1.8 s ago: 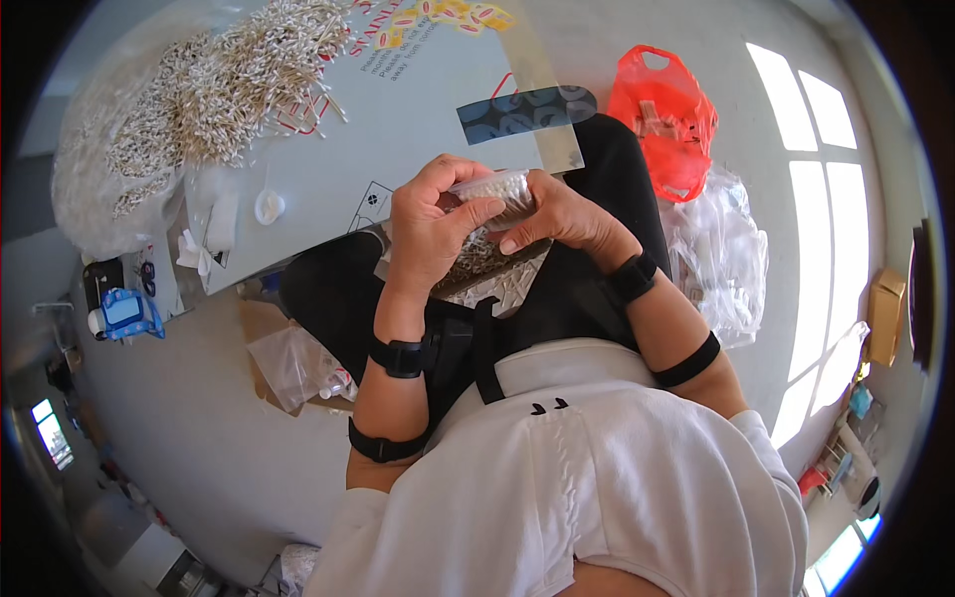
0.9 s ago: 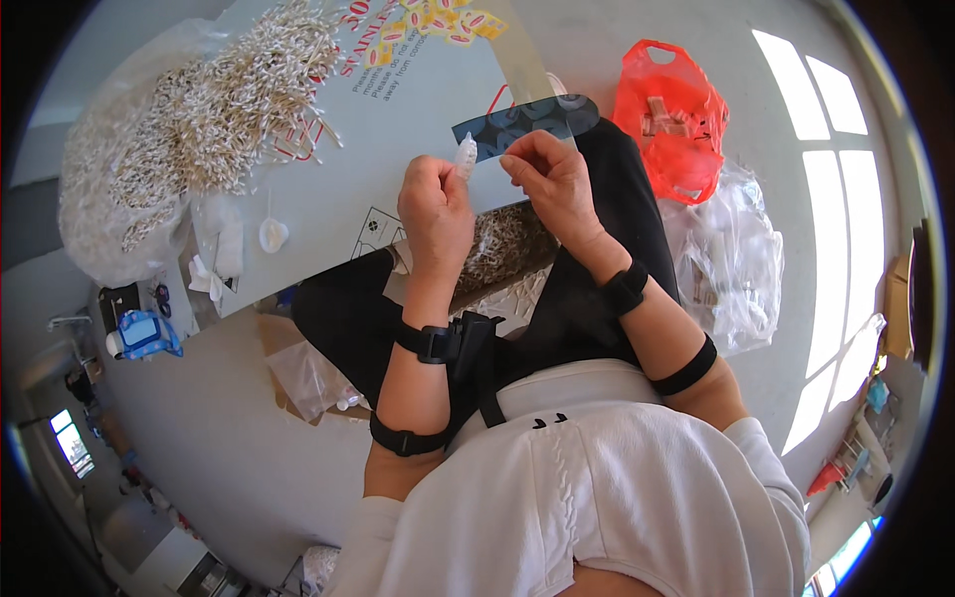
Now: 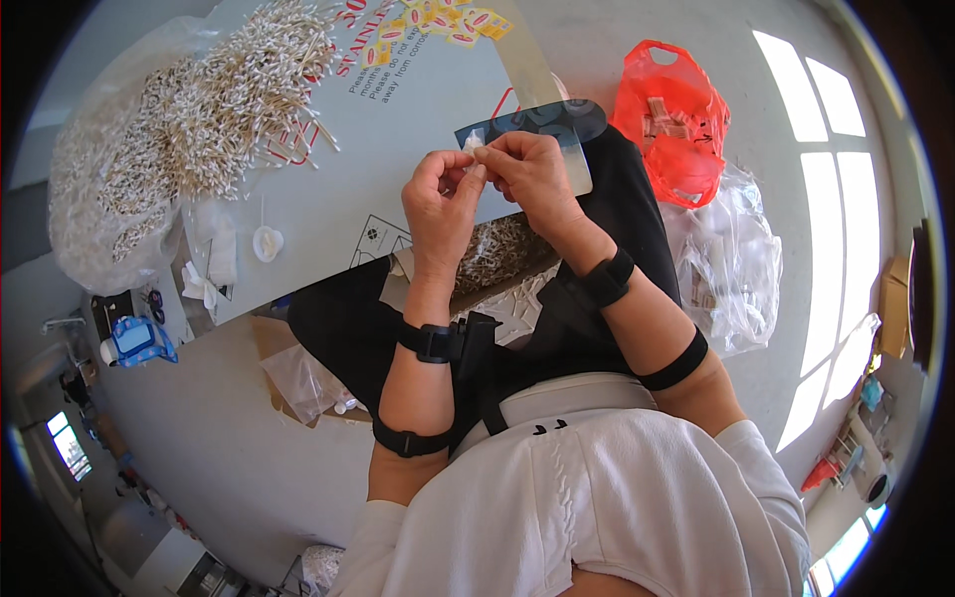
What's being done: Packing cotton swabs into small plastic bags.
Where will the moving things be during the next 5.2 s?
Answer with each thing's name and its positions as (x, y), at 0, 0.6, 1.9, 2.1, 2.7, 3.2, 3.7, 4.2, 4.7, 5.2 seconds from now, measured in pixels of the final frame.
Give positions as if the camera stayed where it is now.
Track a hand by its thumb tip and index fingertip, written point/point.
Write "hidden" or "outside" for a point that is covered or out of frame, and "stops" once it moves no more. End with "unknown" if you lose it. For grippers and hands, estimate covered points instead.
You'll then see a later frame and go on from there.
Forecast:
left hand: (486, 167)/(472, 165) (486, 161)/(469, 162) (487, 168)/(474, 167) (487, 168)/(472, 167) (478, 166)/(468, 169) (478, 162)/(471, 166) (475, 159)/(467, 170) (467, 158)/(465, 169) stops

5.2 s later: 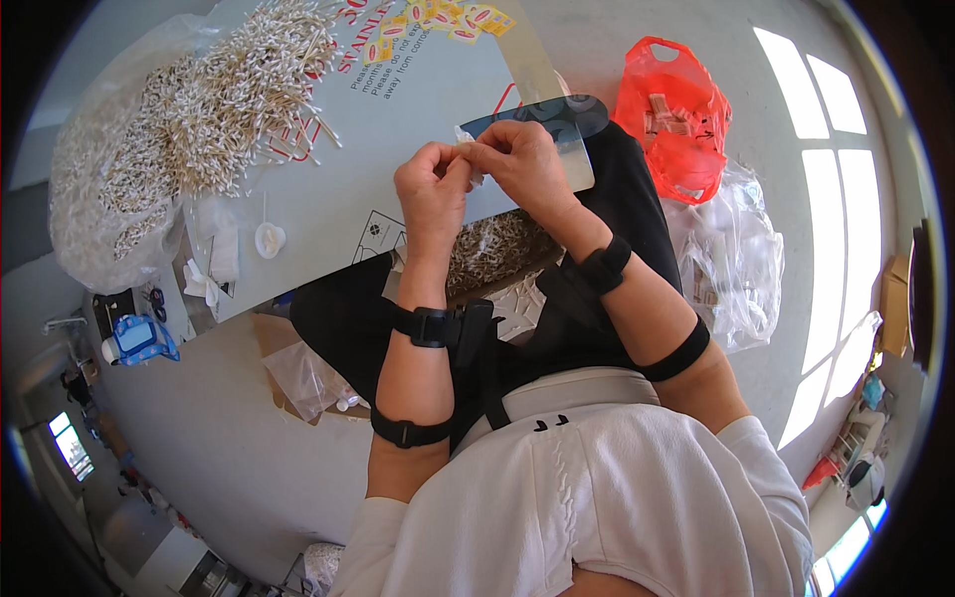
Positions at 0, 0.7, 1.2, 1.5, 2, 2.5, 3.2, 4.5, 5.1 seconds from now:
small clear bag of cotton swabs: (470, 157) (473, 156) (498, 166) (503, 163) (508, 167) (513, 171) (510, 169) (500, 186) (496, 193)
single cotton swab: (330, 131) (330, 131) (330, 131) (330, 131) (327, 133) (334, 122) (435, 179) (479, 177) (502, 172)
left hand: (468, 150)/(468, 162) (439, 162)/(443, 169) (459, 172)/(460, 180) (455, 164)/(449, 164) (336, 151)/(327, 159) (335, 144)/(331, 152) (402, 212)/(407, 201) (432, 200)/(437, 192) (458, 184)/(453, 173)
right hand: (469, 144)/(478, 156) (496, 129)/(495, 137) (526, 116)/(504, 142) (536, 116)/(515, 143) unknown

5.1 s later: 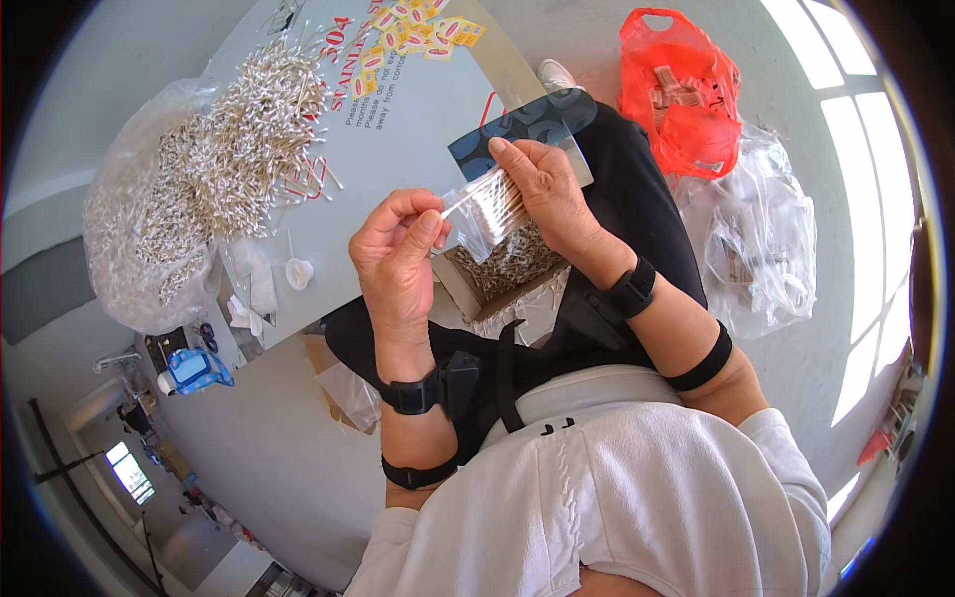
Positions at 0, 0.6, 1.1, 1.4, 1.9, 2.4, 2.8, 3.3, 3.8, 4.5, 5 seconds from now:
small clear bag of cotton swabs: (486, 209) (488, 208) (489, 213) (486, 212) (480, 191) (467, 192) (474, 189) (482, 201) (481, 195) stops
left hand: (439, 211)/(434, 201) (454, 203)/(449, 195) (462, 207)/(451, 191) (460, 208)/(448, 198) (425, 191)/(428, 196) (414, 188)/(426, 201) (422, 186)/(429, 200) (480, 200)/(473, 193) (471, 197)/(466, 196) (476, 196)/(478, 191) (433, 220)/(432, 214)
right hand: (495, 141)/(496, 179) (510, 139)/(501, 177) (512, 152)/(509, 170) (511, 151)/(511, 174) (523, 141)/(496, 166) (488, 214)/(482, 175) (494, 215)/(485, 175) (501, 192)/(496, 181) (500, 189)/(497, 182) (501, 189)/(501, 182) (506, 184)/(508, 178)

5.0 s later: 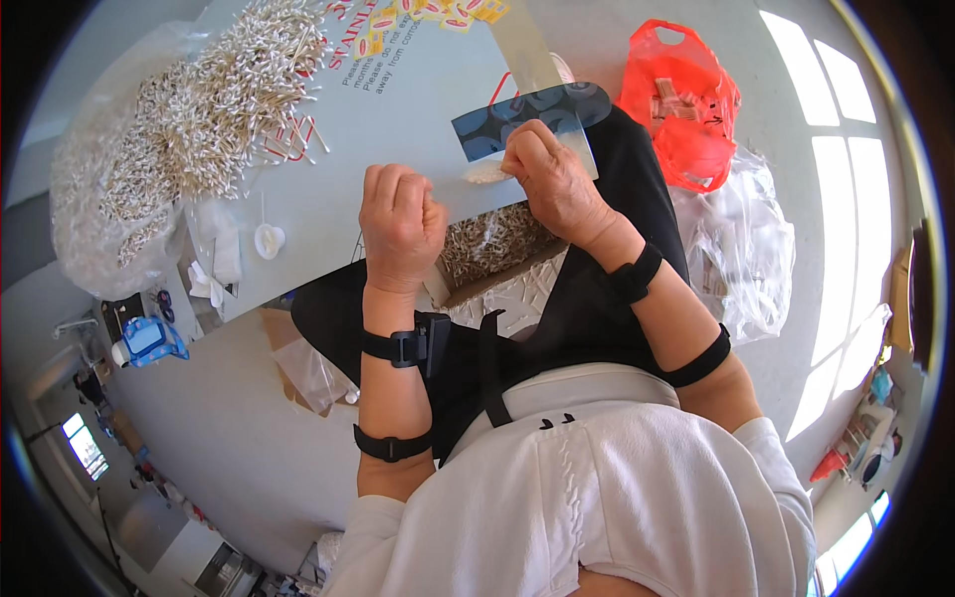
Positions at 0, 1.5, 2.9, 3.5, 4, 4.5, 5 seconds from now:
small clear bag of cotton swabs: (488, 173) (482, 168) (484, 162) (473, 180) (465, 206) (462, 210) (469, 224)
left hand: (427, 195)/(429, 189) (466, 181)/(465, 165) (484, 179)/(473, 153) (478, 198)/(463, 171) (467, 217)/(451, 196) (466, 223)/(448, 200) (486, 233)/(474, 217)
right hand: (510, 167)/(514, 161) (495, 168)/(496, 156) (497, 168)/(491, 148) (495, 192)/(482, 162) (487, 214)/(475, 191) (482, 218)/(473, 200) (496, 197)/(486, 189)

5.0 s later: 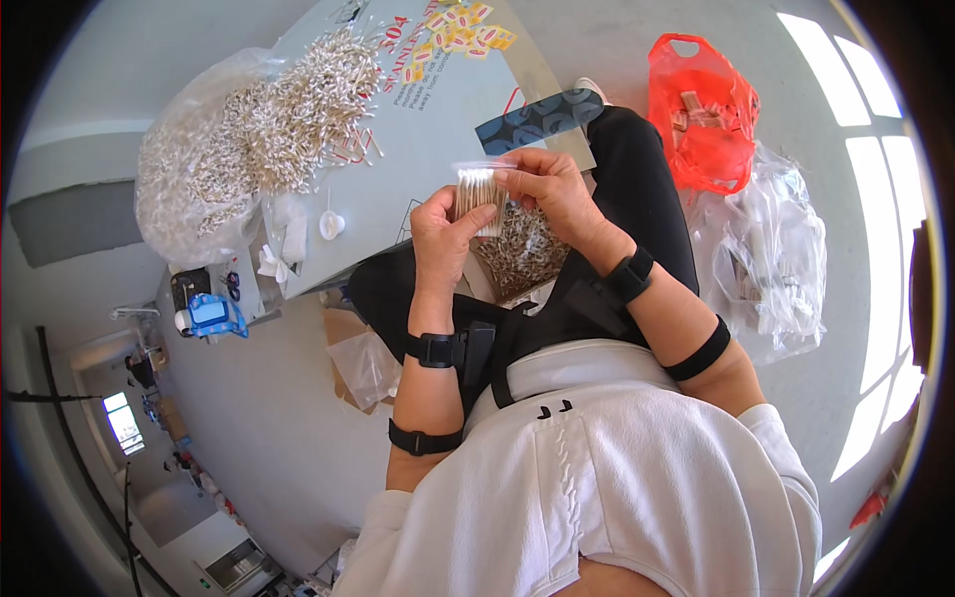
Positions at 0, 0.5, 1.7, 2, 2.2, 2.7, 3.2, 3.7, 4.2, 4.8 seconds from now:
small clear bag of cotton swabs: (479, 199) (483, 200) (484, 185) (484, 184) (486, 187) (476, 182) (486, 181) (486, 188) (497, 181) (501, 187)
left hand: (492, 206)/(485, 195) (494, 211)/(486, 200) (471, 190)/(461, 177) (471, 187)/(465, 172) (463, 187)/(459, 174) (454, 190)/(449, 172) (468, 193)/(454, 164) (482, 201)/(471, 176) (484, 182)/(478, 170) (479, 167)/(478, 165)
right hand: (498, 176)/(493, 172) (499, 172)/(495, 169) (506, 167)/(494, 157) (506, 166)/(492, 156) (506, 166)/(492, 156) (510, 169)/(498, 145) (502, 192)/(491, 166) (502, 199)/(490, 172) (507, 175)/(511, 169) (503, 156)/(507, 154)

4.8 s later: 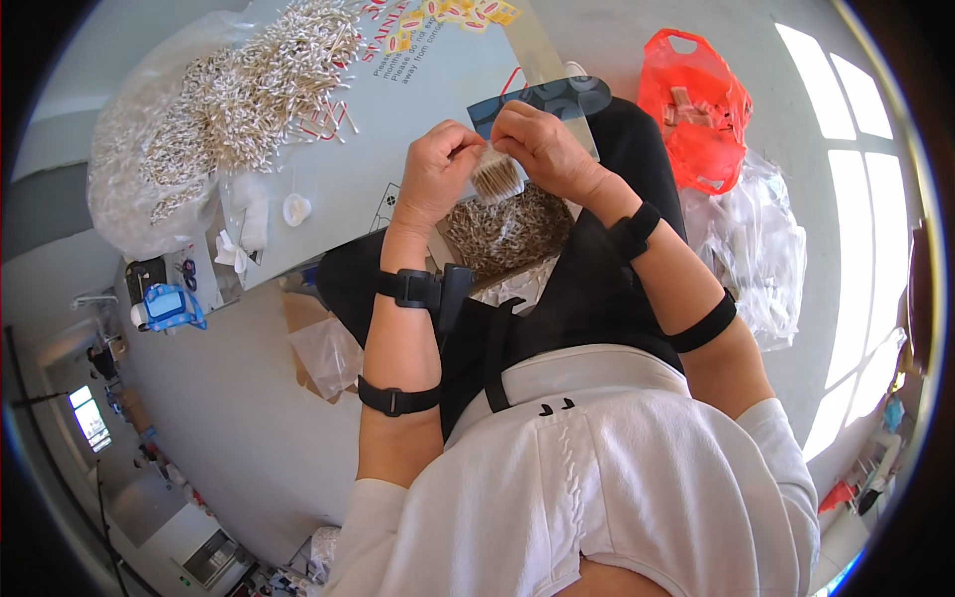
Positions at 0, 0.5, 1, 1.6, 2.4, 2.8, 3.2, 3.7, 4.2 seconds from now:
small clear bag of cotton swabs: (497, 176) (493, 179) (498, 188) (470, 166) (485, 162) (478, 158) (473, 156) (476, 161) (481, 144)
left hand: (474, 151)/(473, 149) (464, 160)/(461, 158) (471, 161)/(468, 165) (427, 157)/(430, 164) (451, 159)/(448, 157) (444, 155)/(442, 167) (455, 149)/(448, 164) (474, 154)/(470, 164) (431, 156)/(435, 160)
right hand: (503, 142)/(506, 139) (494, 148)/(498, 145) (505, 152)/(507, 145) (515, 142)/(513, 131) (497, 176)/(486, 156) (500, 161)/(491, 138) (506, 152)/(502, 137) (496, 154)/(484, 156) (506, 147)/(503, 148)

